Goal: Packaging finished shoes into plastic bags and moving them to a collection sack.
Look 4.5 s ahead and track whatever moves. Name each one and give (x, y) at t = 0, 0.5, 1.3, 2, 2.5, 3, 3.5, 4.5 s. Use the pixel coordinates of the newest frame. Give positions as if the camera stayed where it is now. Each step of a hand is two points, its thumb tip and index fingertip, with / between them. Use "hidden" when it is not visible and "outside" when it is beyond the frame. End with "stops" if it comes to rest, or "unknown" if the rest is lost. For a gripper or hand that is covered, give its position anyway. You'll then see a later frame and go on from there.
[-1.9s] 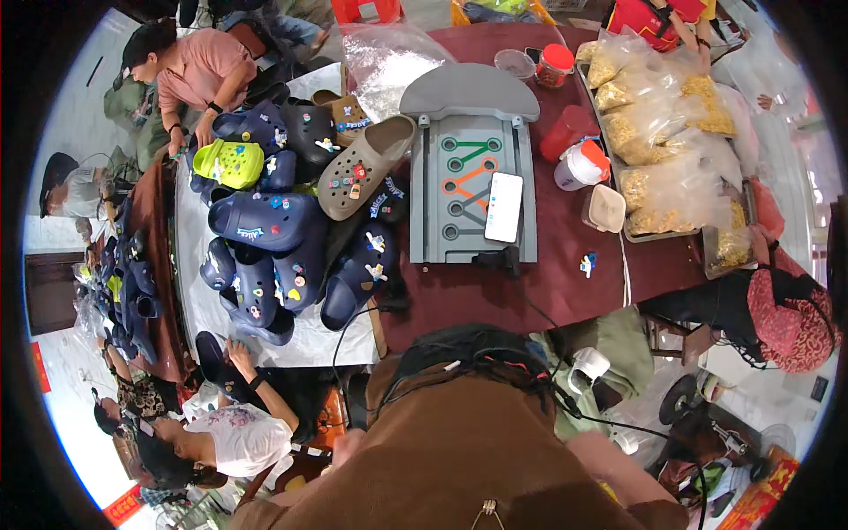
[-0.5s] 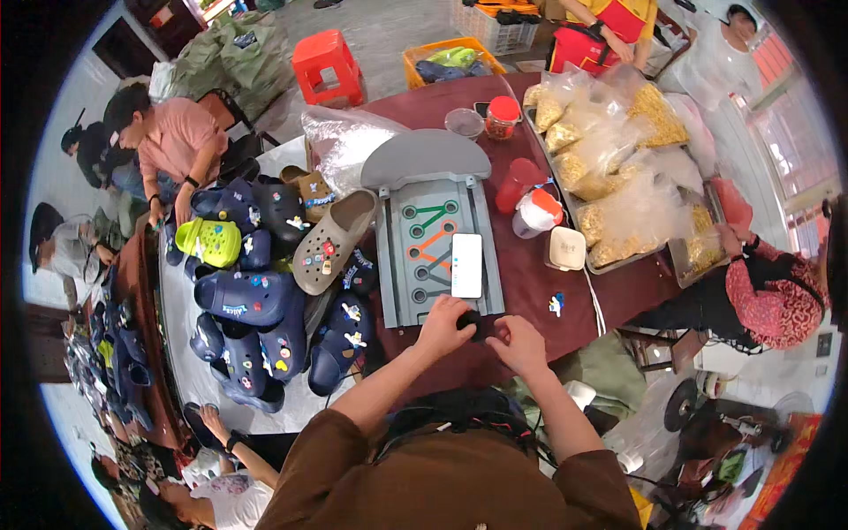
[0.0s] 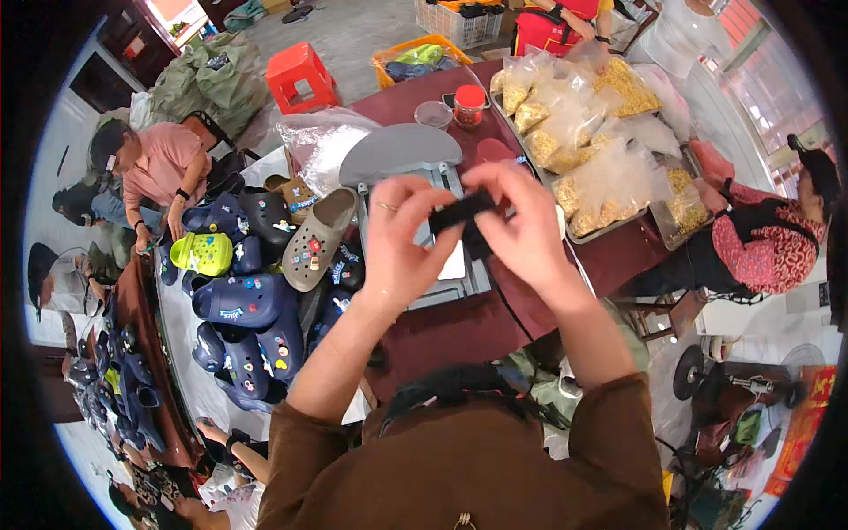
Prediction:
left hand: (449, 226)/(445, 197) (442, 195)/(448, 156) (453, 293)/(412, 190) (473, 298)/(443, 271) (486, 307)/(454, 286) (483, 328)/(475, 301) (443, 291)/(452, 282) (447, 313)/(454, 286)
right hand: (481, 211)/(477, 183) (484, 202)/(503, 179) (479, 259)/(478, 191) (434, 240)/(493, 161) (430, 196)/(480, 130) (450, 145)/(454, 137) (335, 287)/(328, 288) (392, 201)/(394, 196)

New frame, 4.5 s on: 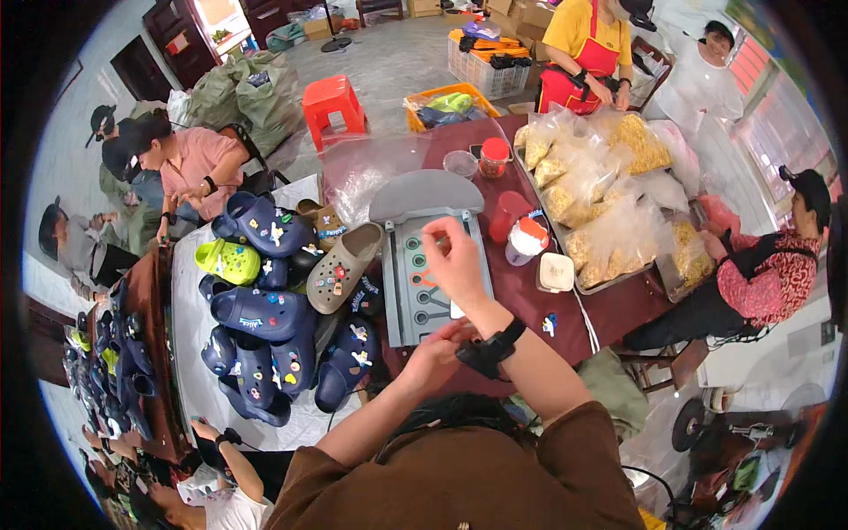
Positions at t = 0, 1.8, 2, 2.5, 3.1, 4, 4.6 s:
left hand: (460, 344)/(468, 321) (370, 395)/(366, 391) (370, 387)/(370, 385) (374, 370)/(378, 362) (293, 365)/(302, 333) (306, 403)/(285, 304) (275, 354)/(317, 302)
right hand: (422, 239)/(425, 234) (423, 360)/(424, 356) (431, 362)/(434, 358) (372, 366)/(375, 349) (340, 373)/(343, 337) (348, 370)/(349, 325) (344, 376)/(351, 367)

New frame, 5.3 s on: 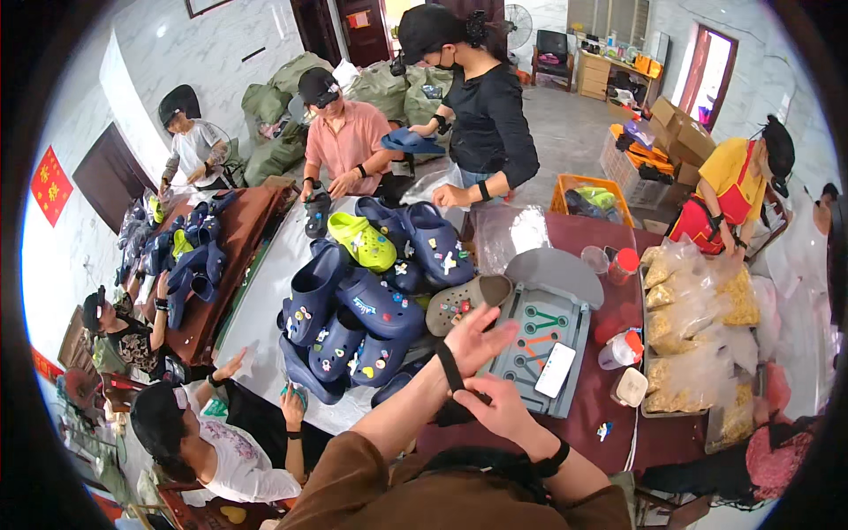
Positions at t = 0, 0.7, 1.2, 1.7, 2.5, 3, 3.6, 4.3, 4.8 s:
left hand: (496, 325)/(494, 315) (524, 287)/(526, 281) (485, 261)/(488, 256) (520, 274)/(526, 271) (556, 354)/(565, 359) (557, 365)/(567, 367) (501, 302)/(509, 304) (364, 372)/(372, 372) (329, 483)/(330, 487)
right hand: (455, 397)/(457, 389) (496, 374)/(502, 366) (457, 406)/(463, 403) (451, 421)/(459, 423) (475, 373)/(471, 366) (475, 370)/(474, 361) (479, 410)/(476, 401) (579, 433)/(580, 427) (537, 507)/(538, 511)

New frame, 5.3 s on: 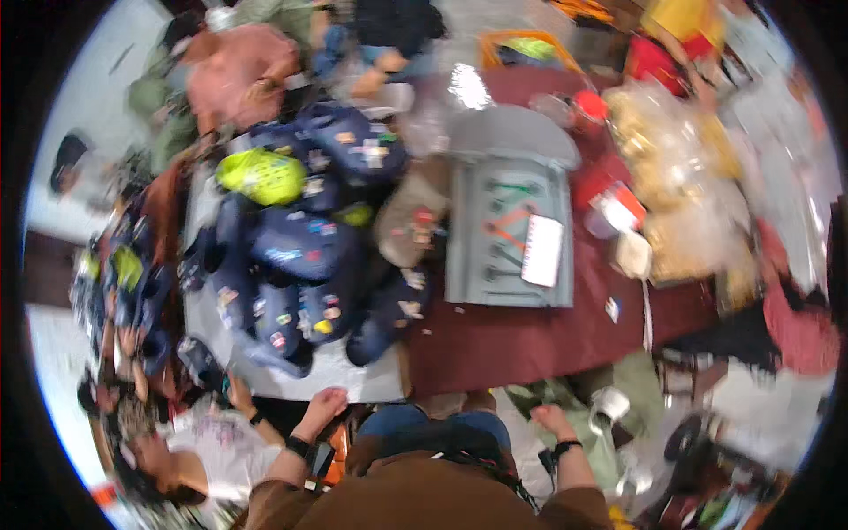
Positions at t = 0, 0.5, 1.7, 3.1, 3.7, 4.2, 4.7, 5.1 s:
left hand: (349, 393)/(352, 392) (379, 429)/(377, 425) outside unknown
right hand: (539, 412)/(539, 416) (517, 327)/(514, 317) (479, 363)/(473, 340) outside outside outside/(185, 529) (144, 477)/(144, 475) (123, 439)/(123, 436)

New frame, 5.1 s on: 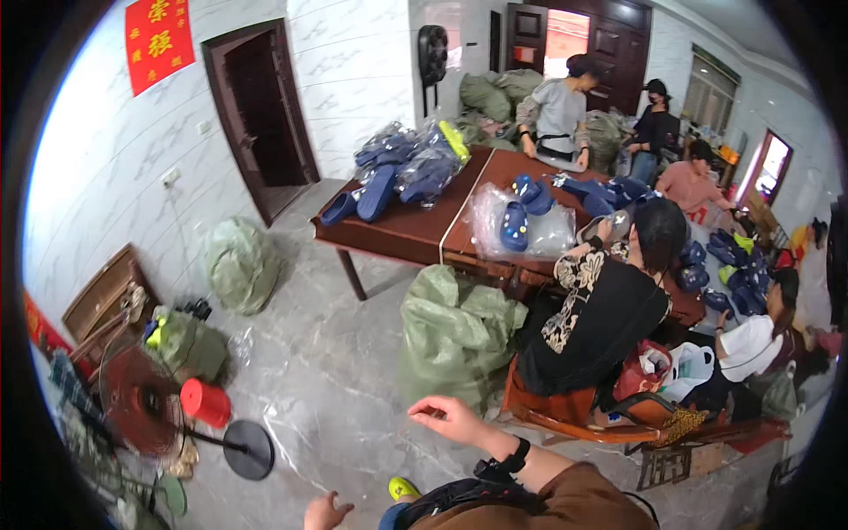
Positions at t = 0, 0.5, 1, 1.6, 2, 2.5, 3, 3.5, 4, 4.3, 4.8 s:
navy clog with charms: (514, 225) (514, 225) (514, 225) (516, 221) (524, 223) (539, 233) (512, 195) (514, 187) stops
navy clog with charms: (529, 195) (529, 195) (529, 195) (529, 195) (529, 195) (529, 195) (520, 180) (520, 171) stops
navy clog with textured sole: (542, 197) (542, 197) (542, 197) (542, 197) (542, 197) (542, 197) (493, 178) stops
stack of clear plastic bags with pink edge: (521, 225) (521, 225) (521, 225) (521, 225) (514, 232) (510, 235) (530, 239) (521, 231) (523, 245) (522, 255) (507, 256)
left hand: (349, 505)/(336, 491) (363, 312)/(364, 298) (458, 209)/(464, 199) (503, 218)/(510, 200) (493, 227)/(507, 211) (493, 224)/(502, 219) (489, 235)/(493, 224) (482, 226)/(489, 221) (491, 227)/(497, 219) (497, 201)/(502, 203) (506, 162)/(514, 174)
right hand: (416, 420)/(411, 414) (453, 300)/(454, 297) (504, 244)/(516, 241) (507, 238)/(521, 222) (515, 233)/(529, 231) (531, 232)/(545, 243) (505, 194)/(516, 194) (536, 234)/(561, 242) (526, 271)/(542, 297) (520, 271)/(534, 298) (519, 267)/(531, 293)

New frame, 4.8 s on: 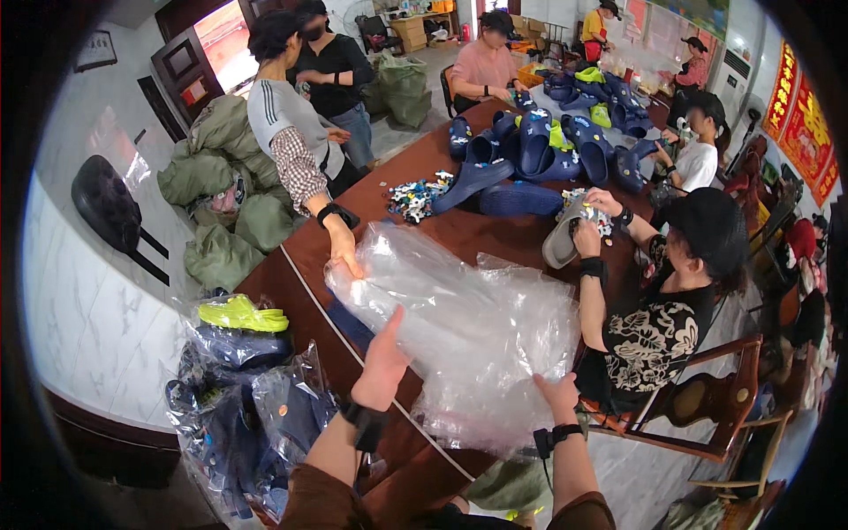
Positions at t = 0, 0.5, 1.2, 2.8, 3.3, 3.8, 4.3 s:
stack of clear plastic bags with pink edge: (497, 378) (502, 379) (495, 360) (497, 358) (506, 363) (493, 384) (499, 402)
bundle of clear plastic bags: (444, 311) (467, 332) (484, 351) (504, 346) (515, 356) (501, 378) (507, 397)
left hand: (392, 312)/(410, 306) (425, 335)/(429, 332) (503, 419)/(504, 413) (445, 324)/(445, 319) (471, 328)/(448, 304) (474, 340)/(431, 324) (479, 372)/(461, 365)
right hand: (534, 378)/(569, 378) (544, 380)/(583, 367) (549, 371)/(551, 356) (565, 385)/(570, 385) (585, 356)/(597, 358) (535, 399)/(543, 395) (547, 411)/(547, 409)

